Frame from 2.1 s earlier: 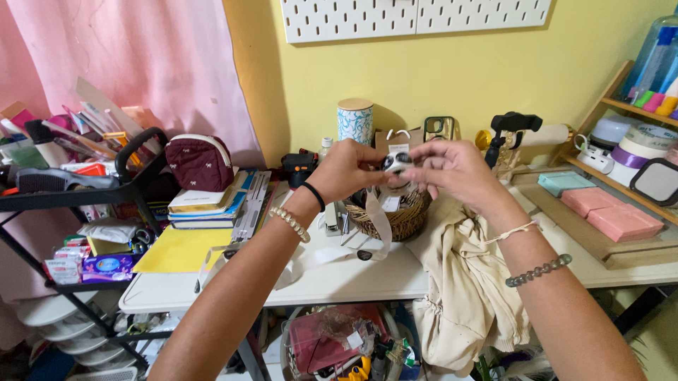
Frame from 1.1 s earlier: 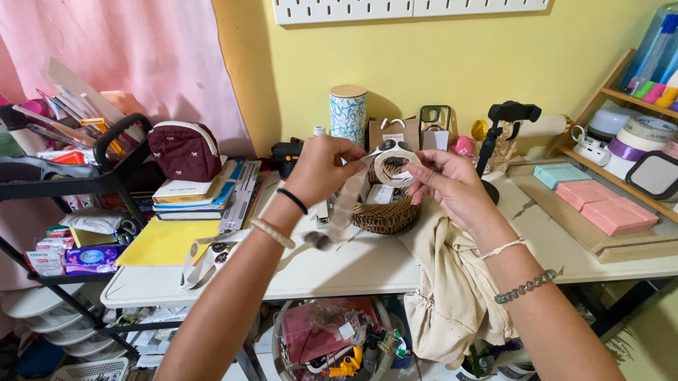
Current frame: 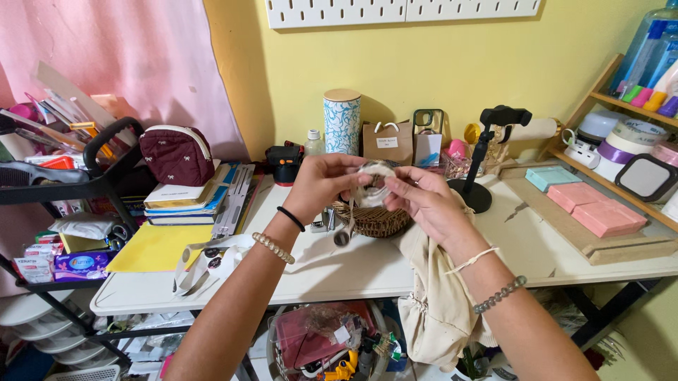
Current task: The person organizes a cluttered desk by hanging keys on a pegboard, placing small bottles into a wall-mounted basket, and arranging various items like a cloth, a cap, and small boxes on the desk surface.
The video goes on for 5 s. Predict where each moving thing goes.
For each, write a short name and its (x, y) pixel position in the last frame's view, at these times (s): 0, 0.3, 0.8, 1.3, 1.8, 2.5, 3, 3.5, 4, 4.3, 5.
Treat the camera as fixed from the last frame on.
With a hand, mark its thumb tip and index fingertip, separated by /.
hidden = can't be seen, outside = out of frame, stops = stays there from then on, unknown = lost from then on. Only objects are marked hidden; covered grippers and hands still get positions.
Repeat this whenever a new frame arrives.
white roll of round black stickers: (376, 182) (366, 209) (369, 204) (378, 191) (409, 185) (437, 190) (410, 185) (410, 184) (415, 175) (409, 195) (415, 182)
left hand: (364, 179)/(366, 166) (362, 200)/(365, 186) (367, 198)/(366, 185) (356, 198)/(348, 188) (353, 220)/(339, 217) (352, 175)/(347, 179) (397, 193)/(386, 146) (399, 178)/(407, 154) (399, 175)/(407, 149) (402, 191)/(415, 166) (403, 178)/(416, 155)
right hand: (394, 182)/(387, 178) (382, 206)/(379, 195) (379, 203)/(377, 192) (390, 194)/(389, 181) (429, 178)/(419, 168) (452, 175)/(441, 162) (433, 184)/(424, 166) (427, 187)/(419, 176) (433, 183)/(427, 177) (433, 190)/(426, 181) (429, 188)/(425, 182)

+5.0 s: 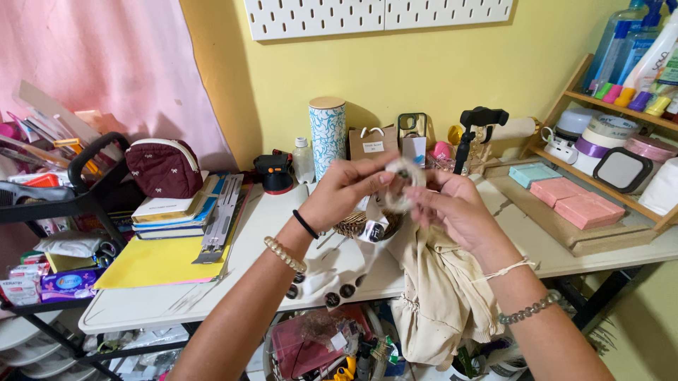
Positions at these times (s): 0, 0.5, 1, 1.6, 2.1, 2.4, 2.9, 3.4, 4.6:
white roll of round black stickers: (402, 184) (402, 198) (431, 165) (407, 174) (391, 180) (382, 183) (383, 207) (387, 201) (371, 191)
left hand: (389, 180)/(401, 158) (395, 191)/(406, 166) (360, 194)/(358, 188) (388, 200)/(392, 193) (351, 201)/(359, 167) (368, 194)/(356, 168) (366, 193)/(374, 178) (368, 192)/(370, 184) (366, 187)/(350, 176)
right hand: (415, 190)/(411, 184) (415, 192)/(409, 185) (446, 160)/(438, 162) (427, 166)/(416, 171) (408, 174)/(401, 183) (399, 181)/(392, 186) (394, 205)/(390, 201) (402, 199)/(395, 193) (375, 191)/(387, 165)

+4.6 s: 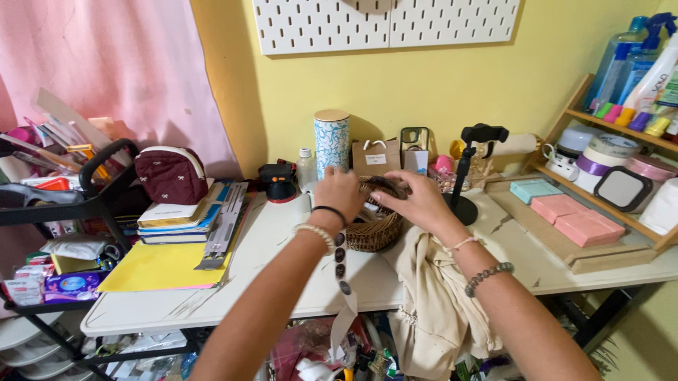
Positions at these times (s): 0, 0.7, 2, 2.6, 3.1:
white roll of round black stickers: (373, 199) (363, 211) stops
left hand: (368, 195)/(352, 184) (375, 214)/(359, 175) (373, 220)/(355, 181) (370, 220)/(353, 184) (368, 222)/(352, 186)
right hand: (376, 198)/(389, 174) (374, 226)/(386, 177) (372, 235)/(381, 188) (371, 230)/(376, 188) (367, 232)/(370, 192)

